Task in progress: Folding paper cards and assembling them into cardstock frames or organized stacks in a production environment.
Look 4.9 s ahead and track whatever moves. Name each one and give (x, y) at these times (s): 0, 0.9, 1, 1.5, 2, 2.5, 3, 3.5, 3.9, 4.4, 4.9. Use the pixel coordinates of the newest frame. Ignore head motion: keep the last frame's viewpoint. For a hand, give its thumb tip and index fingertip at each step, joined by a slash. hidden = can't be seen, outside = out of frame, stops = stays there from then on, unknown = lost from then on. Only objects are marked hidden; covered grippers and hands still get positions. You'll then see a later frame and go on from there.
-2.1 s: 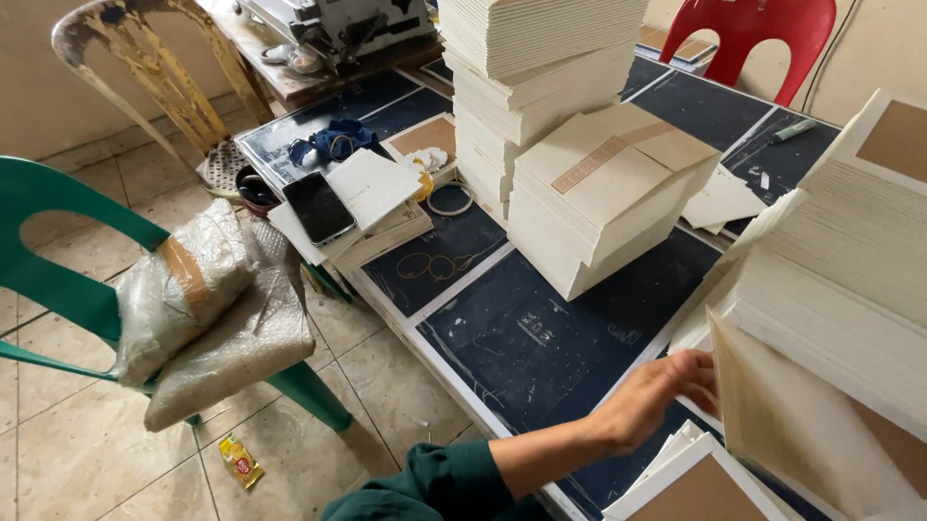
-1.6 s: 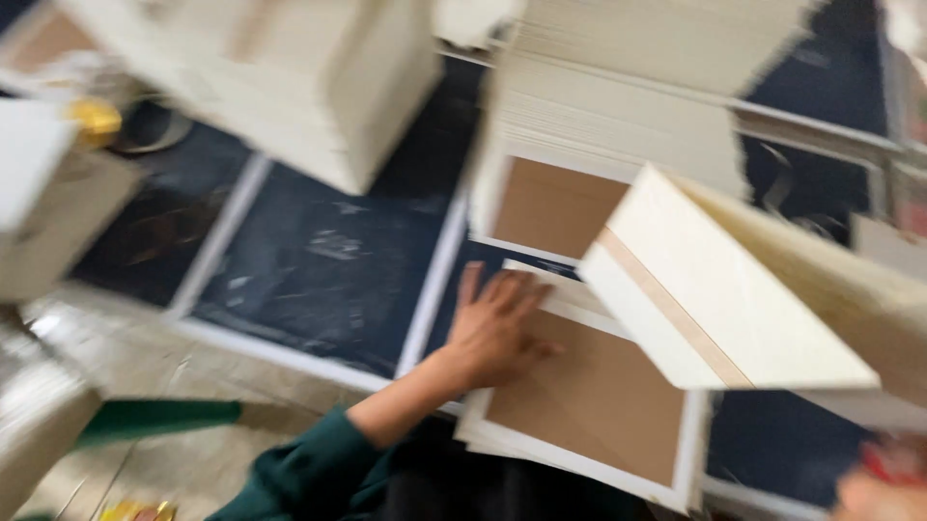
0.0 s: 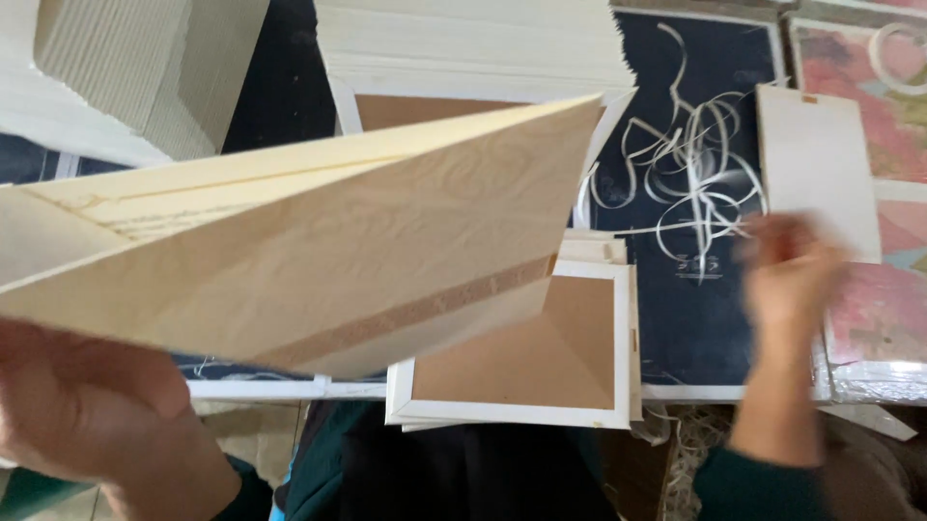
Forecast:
cream gatefold card with patterned band: (333, 239) (570, 343) (573, 328) (558, 343) (546, 354) (538, 362) (549, 365) (536, 350) (525, 342) (516, 340) (514, 340)
red utility knife: hidden hidden hidden (622, 249) (717, 295) (702, 403) (698, 386) (695, 372) (674, 357) (654, 351) (650, 341)
left hand: (9, 310)/(16, 241) (297, 347)/(317, 284) (326, 257)/(342, 255) unknown
right hand: (738, 221)/(749, 245) (786, 267)/(769, 263) (737, 256)/(756, 261) (608, 249)/(597, 219) (673, 277)/(688, 215) (655, 377)/(696, 313) (667, 382)/(712, 321) (652, 364)/(671, 313) (639, 348)/(643, 306) (622, 337)/(624, 303) (615, 334)/(620, 294)

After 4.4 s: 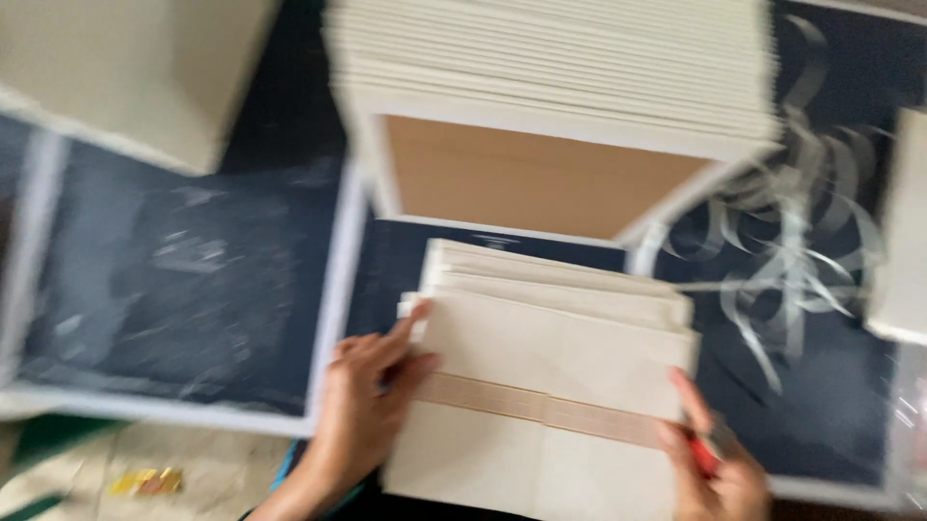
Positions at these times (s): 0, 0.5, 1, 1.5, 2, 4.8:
cream gatefold card with patterned band: (901, 224) (901, 224) (901, 224) (901, 224) outside (224, 293)
white-bordered brown cardboard panel: (529, 174) (529, 174) (529, 174) (529, 174) (445, 161) outside
red utility knife: (710, 449) (710, 445) (707, 440) (868, 380) hidden hidden
left hand: (436, 362)/(427, 305) (425, 367)/(413, 309) (428, 368)/(420, 311) (432, 202)/(338, 183) (299, 128)/(296, 128) (105, 327)/outside
right hand: (672, 423)/(679, 377) (666, 426)/(678, 374) (663, 426)/(675, 375) (842, 340)/(857, 385) outside outside

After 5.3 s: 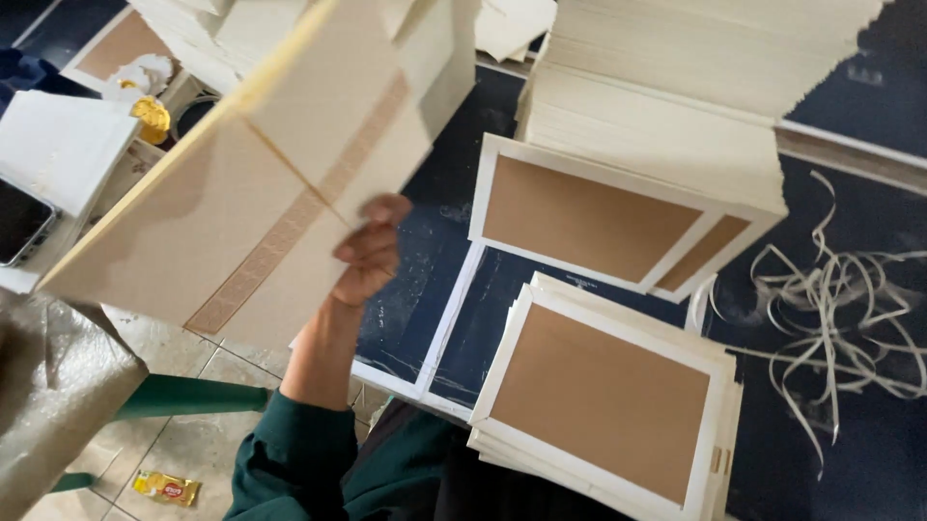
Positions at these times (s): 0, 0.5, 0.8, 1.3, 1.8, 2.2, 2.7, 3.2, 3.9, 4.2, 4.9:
cream gatefold card with patterned band: (268, 195) (558, 284) (619, 273) (675, 271) (703, 289) (732, 337) (878, 424) outside (714, 333) (720, 329) (675, 359)
red utility knife: hidden outside outside outside (791, 455) outside outside outside (920, 458) (906, 479) outside
white tape backing strip: (765, 348) outside (923, 278) (857, 348) (732, 484) (705, 489) (697, 416) hidden hidden hidden hidden
left hand: (356, 192)/(374, 204) (495, 199)/(539, 224) (519, 191)/(549, 210) (545, 201)/(559, 186) (578, 235)/(575, 193) (587, 334)/(574, 171) (661, 379)/(692, 367) (895, 200)/outside (595, 266)/(587, 267) (568, 259)/(587, 266) (573, 292)/(534, 220)

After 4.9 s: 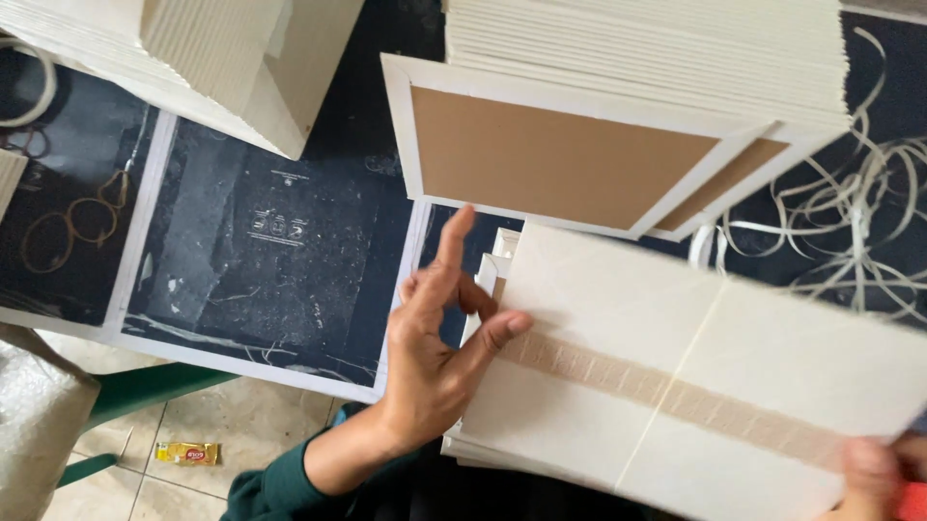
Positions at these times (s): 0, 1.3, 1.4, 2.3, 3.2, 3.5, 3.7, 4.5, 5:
cream gatefold card with patterned band: (674, 391) (586, 378) (586, 377) (584, 374) hidden hidden hidden hidden hidden
cream gatefold card with patterned band: outside outside outside outside outside outside (715, 397) (667, 430) (250, 207)
white-bordered brown cardboard panel: (550, 156) (550, 156) (550, 156) (550, 156) (605, 367) (588, 488) stops
red utility knife: (910, 501) (752, 421) (756, 418) (696, 400) (680, 472) (674, 500) outside (645, 388) (682, 415)
white tape backing strip: hidden hidden hidden hidden hidden hidden hidden (725, 341) (587, 287)
left hand: (527, 319)/(461, 216) (474, 321)/(471, 274) (473, 321)/(468, 273) (483, 314)/(483, 278) (463, 323)/(465, 315) (572, 408)/(527, 221) (648, 368)/(657, 283) (522, 379)/(544, 323) (156, 205)/(127, 171)
right hand: (846, 440)/(899, 450) (719, 395)/(728, 356) (720, 396)/(731, 353) (712, 412)/(716, 344) unknown

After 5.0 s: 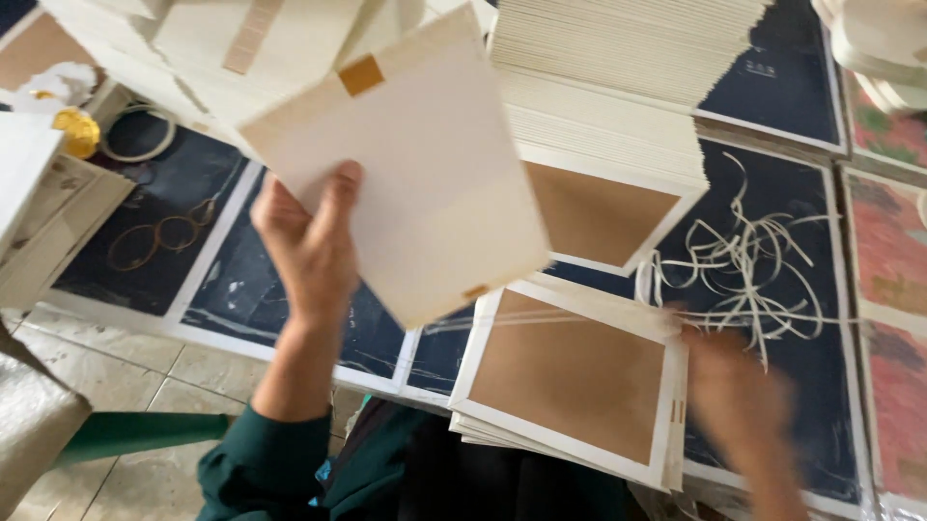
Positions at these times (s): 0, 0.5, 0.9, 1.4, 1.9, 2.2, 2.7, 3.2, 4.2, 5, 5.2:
cream gatefold card with patterned band: (406, 174) (315, 179) (520, 201) (743, 334) (643, 368) (586, 383) stops
white-bordered brown cardboard panel: (587, 214) (587, 214) (587, 214) (587, 214) (587, 214) (587, 214) (587, 214) (587, 214) (587, 214) (558, 170) (590, 284)
red utility knife: (634, 338) (659, 358) (679, 374) (915, 461) (833, 450) (728, 409) (718, 395) (710, 390) (691, 380) (714, 412) (699, 413)
left hand: (353, 170)/(336, 155) (270, 150)/(245, 134) (457, 206)/(432, 175) (515, 297)/(512, 274) (528, 304)/(515, 294) (497, 336)/(497, 301) (496, 327)/(495, 295) (491, 332)/(489, 299) (495, 235)/(473, 219) (401, 166)/(390, 174) (433, 268)/(438, 244)

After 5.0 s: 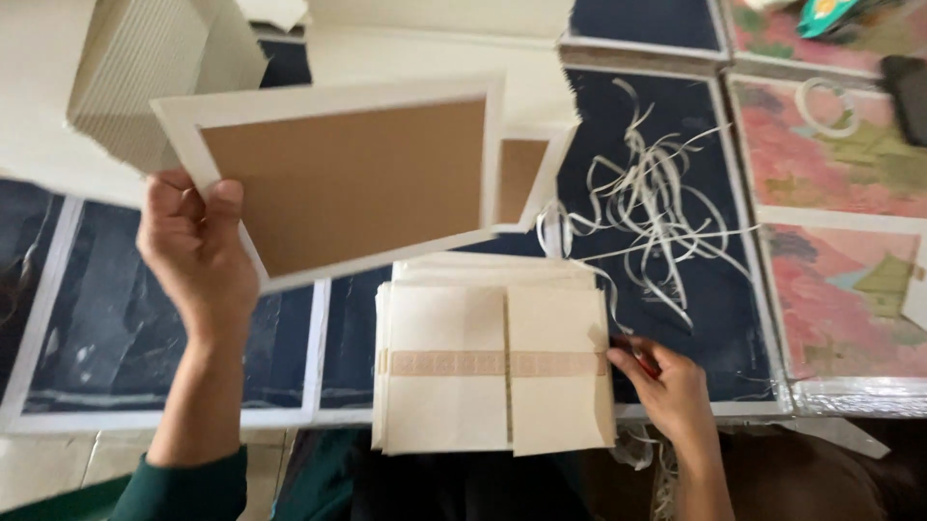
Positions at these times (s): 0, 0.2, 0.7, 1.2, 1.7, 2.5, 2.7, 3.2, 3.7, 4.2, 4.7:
white-bordered brown cardboard panel: (348, 181) (426, 311) (488, 354) hidden hidden hidden hidden hidden hidden hidden hidden
small stack of cards and cardboard panels: (492, 352) (492, 352) (491, 348) (489, 369) (486, 353) (499, 343) (511, 344) (497, 326) (493, 320) (509, 320) (513, 304)
red utility knife: (640, 359) (627, 363) (612, 358) (614, 372) (592, 404) (617, 366) (605, 374) (576, 392) (568, 391) (570, 375) (563, 369)
left hand: (228, 182)/(216, 195) (300, 294)/(299, 266) (409, 336)/(366, 281) (403, 350)/(413, 313) (360, 410)/(361, 304) (387, 366)/(379, 308) (373, 378)/(334, 306) (396, 381)/(342, 247) (383, 394)/(355, 251) (409, 370)/(380, 296) (409, 369)/(375, 271)
right hand: (613, 352)/(620, 348) (605, 358)/(608, 354) (582, 355)/(601, 373) (582, 370)/(600, 358) (559, 387)/(597, 319) (576, 358)/(594, 362) (568, 380)/(616, 314) (551, 387)/(599, 310) (554, 401)/(582, 340) (565, 384)/(590, 331) (554, 376)/(584, 319)

